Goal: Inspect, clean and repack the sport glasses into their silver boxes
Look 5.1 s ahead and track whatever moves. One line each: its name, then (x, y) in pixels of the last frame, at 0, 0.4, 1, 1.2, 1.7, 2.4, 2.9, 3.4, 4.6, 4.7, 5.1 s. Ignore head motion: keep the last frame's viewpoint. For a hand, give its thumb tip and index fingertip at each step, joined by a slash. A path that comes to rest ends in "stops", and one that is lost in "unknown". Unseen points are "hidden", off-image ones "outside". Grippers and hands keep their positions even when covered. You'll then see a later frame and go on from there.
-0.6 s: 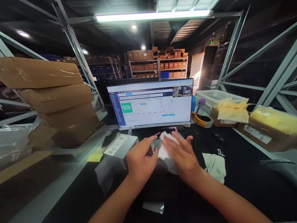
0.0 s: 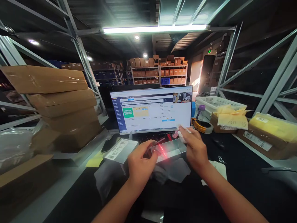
pink sport glasses with mirrored lens: (167, 151) (166, 150) (163, 148) (166, 150) (167, 150) (167, 150) (169, 151) (167, 151) (168, 152) (169, 156) (168, 161)
white cleaning tissue: (182, 134) (183, 140) (170, 158) (183, 157) (184, 152) (167, 160) (168, 153) (173, 156) (188, 133) (188, 132) (173, 159)
left hand: (152, 149)/(155, 142) (148, 151)/(152, 142) (152, 148)/(154, 142) (152, 150)/(155, 144) (152, 151)/(155, 145) (154, 151)/(156, 146) (157, 150)/(161, 145) (154, 150)/(156, 144) (155, 154)/(162, 146) (159, 157)/(165, 149) (162, 156)/(165, 149)
right hand: (188, 139)/(180, 128) (183, 140)/(178, 130) (169, 158)/(163, 149) (180, 151)/(173, 139) (180, 148)/(174, 139) (172, 158)/(163, 150) (169, 151)/(165, 145) (176, 151)/(169, 144) unknown

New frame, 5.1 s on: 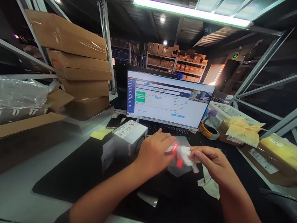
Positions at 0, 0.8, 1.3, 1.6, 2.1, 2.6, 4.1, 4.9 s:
pink sport glasses with mirrored lens: (179, 155) (179, 159) (180, 159) (190, 142) (189, 140) (194, 138) (192, 142) (196, 157)
white cleaning tissue: (185, 155) (190, 167) (189, 165) (197, 152) (190, 160) (204, 145) stops
left hand: (172, 148)/(177, 142) (177, 152)/(179, 130) (182, 155)/(189, 144) (179, 156)/(180, 139) (180, 154)/(188, 148) (176, 153)/(189, 147) (180, 149)/(185, 145) (185, 159)/(188, 159)
right hand: (194, 152)/(190, 160) (191, 172)/(204, 171) (189, 158)/(200, 169) (197, 148)/(207, 160) (188, 156)/(207, 166) (207, 140)/(212, 149) (210, 138)/(204, 137) (211, 152)/(211, 150)

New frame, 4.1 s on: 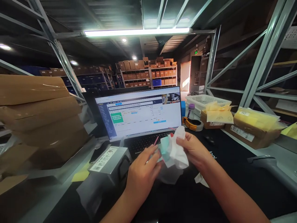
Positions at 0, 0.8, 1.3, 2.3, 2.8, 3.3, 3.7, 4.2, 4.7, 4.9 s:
pink sport glasses with mirrored lens: (166, 147) (173, 161) (173, 167) (177, 173) (169, 149) (157, 148) (157, 148) (158, 150) (161, 150) (159, 142)
white cleaning tissue: (175, 150) (177, 148) (177, 171) (185, 172) (192, 126) (158, 151) (158, 150) (158, 157) (165, 159) (172, 155)
left hand: (159, 159)/(161, 153) (164, 167)/(168, 165) (168, 171)/(171, 170) (164, 177)/(174, 175) (159, 162)/(162, 157) (155, 158)/(154, 151) (155, 157)/(156, 151) (154, 162)/(156, 156) (158, 168)/(156, 158) (152, 164)/(150, 155)
right hand: (176, 138)/(177, 137) (185, 150)/(183, 149) (181, 173)/(180, 178) (189, 173)/(190, 176) (196, 123)/(197, 120) (166, 146)/(159, 140) (165, 150)/(158, 140) (163, 162)/(153, 149) (169, 159)/(159, 159) (181, 151)/(173, 150)

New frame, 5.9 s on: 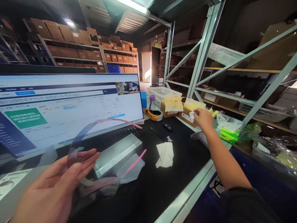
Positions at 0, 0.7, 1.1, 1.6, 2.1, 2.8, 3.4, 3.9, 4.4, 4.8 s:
pink sport glasses with mirrored lens: (86, 158) (90, 156) (113, 143) (127, 147) (124, 151) (117, 161) (119, 158) (114, 159) (120, 147) (153, 115)
white cleaning tissue: (192, 116) (202, 130) stops
left hand: (84, 157)/(87, 155) (80, 155)/(84, 155) (105, 169)/(102, 158) (93, 163)/(102, 176) (94, 159)/(103, 164) (96, 158)/(103, 154) (100, 157)/(93, 157) (96, 159)/(89, 158) (105, 165)/(95, 156) (117, 187)/(120, 178)
right hand: (194, 114)/(192, 113) (124, 164)/(113, 160) (136, 134)/(132, 134) (138, 141)/(136, 145) (142, 136)/(137, 142) (137, 141)/(131, 146) (133, 150)/(127, 146) (135, 146)/(130, 144) (138, 138)/(137, 135) (164, 115)/(165, 111)

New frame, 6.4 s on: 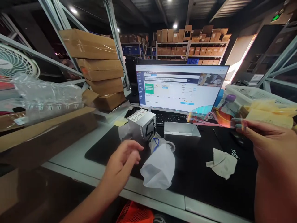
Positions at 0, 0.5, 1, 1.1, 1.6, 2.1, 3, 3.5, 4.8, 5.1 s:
pink sport glasses with mirrored lens: (213, 118) (208, 154) (200, 204) (199, 216) (201, 187) (197, 198) (194, 202) (192, 202) (193, 178) (191, 176)
translucent white protective sleeve: (159, 167) (169, 167) (170, 162) (168, 162) (173, 160) (179, 167) (175, 171) (175, 169) (180, 151) (175, 157)
left hand: (140, 155)/(143, 150) (170, 180)/(166, 191) (179, 178)/(173, 194) (177, 176)/(170, 191) (176, 184)/(175, 196) (174, 166)/(173, 171) (189, 165)/(188, 173) (190, 163)/(188, 169) (176, 161)/(172, 172) (178, 177)/(183, 181)

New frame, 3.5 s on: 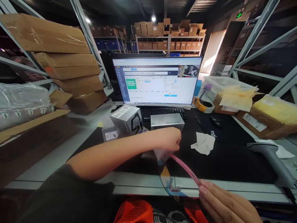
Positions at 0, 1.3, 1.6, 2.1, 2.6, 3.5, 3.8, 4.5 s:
pink sport glasses with mirrored lens: (177, 178) (179, 159) (177, 159) (170, 162) (170, 161) (176, 155) (175, 154) (171, 161)
translucent white protective sleeve: (162, 155) (166, 139) (162, 145) (157, 146) (159, 152) (164, 139) (162, 139) (157, 149)
left hand: (175, 147)/(173, 153) (163, 148)/(160, 159) (166, 162)/(170, 164) (144, 165)/(152, 165) (157, 144)/(161, 140) (155, 129)/(159, 128) (162, 162)/(159, 163) (157, 166)/(161, 175)
right hand: (207, 214)/(195, 200) (190, 178)/(188, 174) (190, 173)/(187, 169) (190, 173)/(184, 169) (190, 179)/(183, 168) (190, 168)/(187, 165) (185, 171)/(184, 171) (188, 172)/(184, 168)

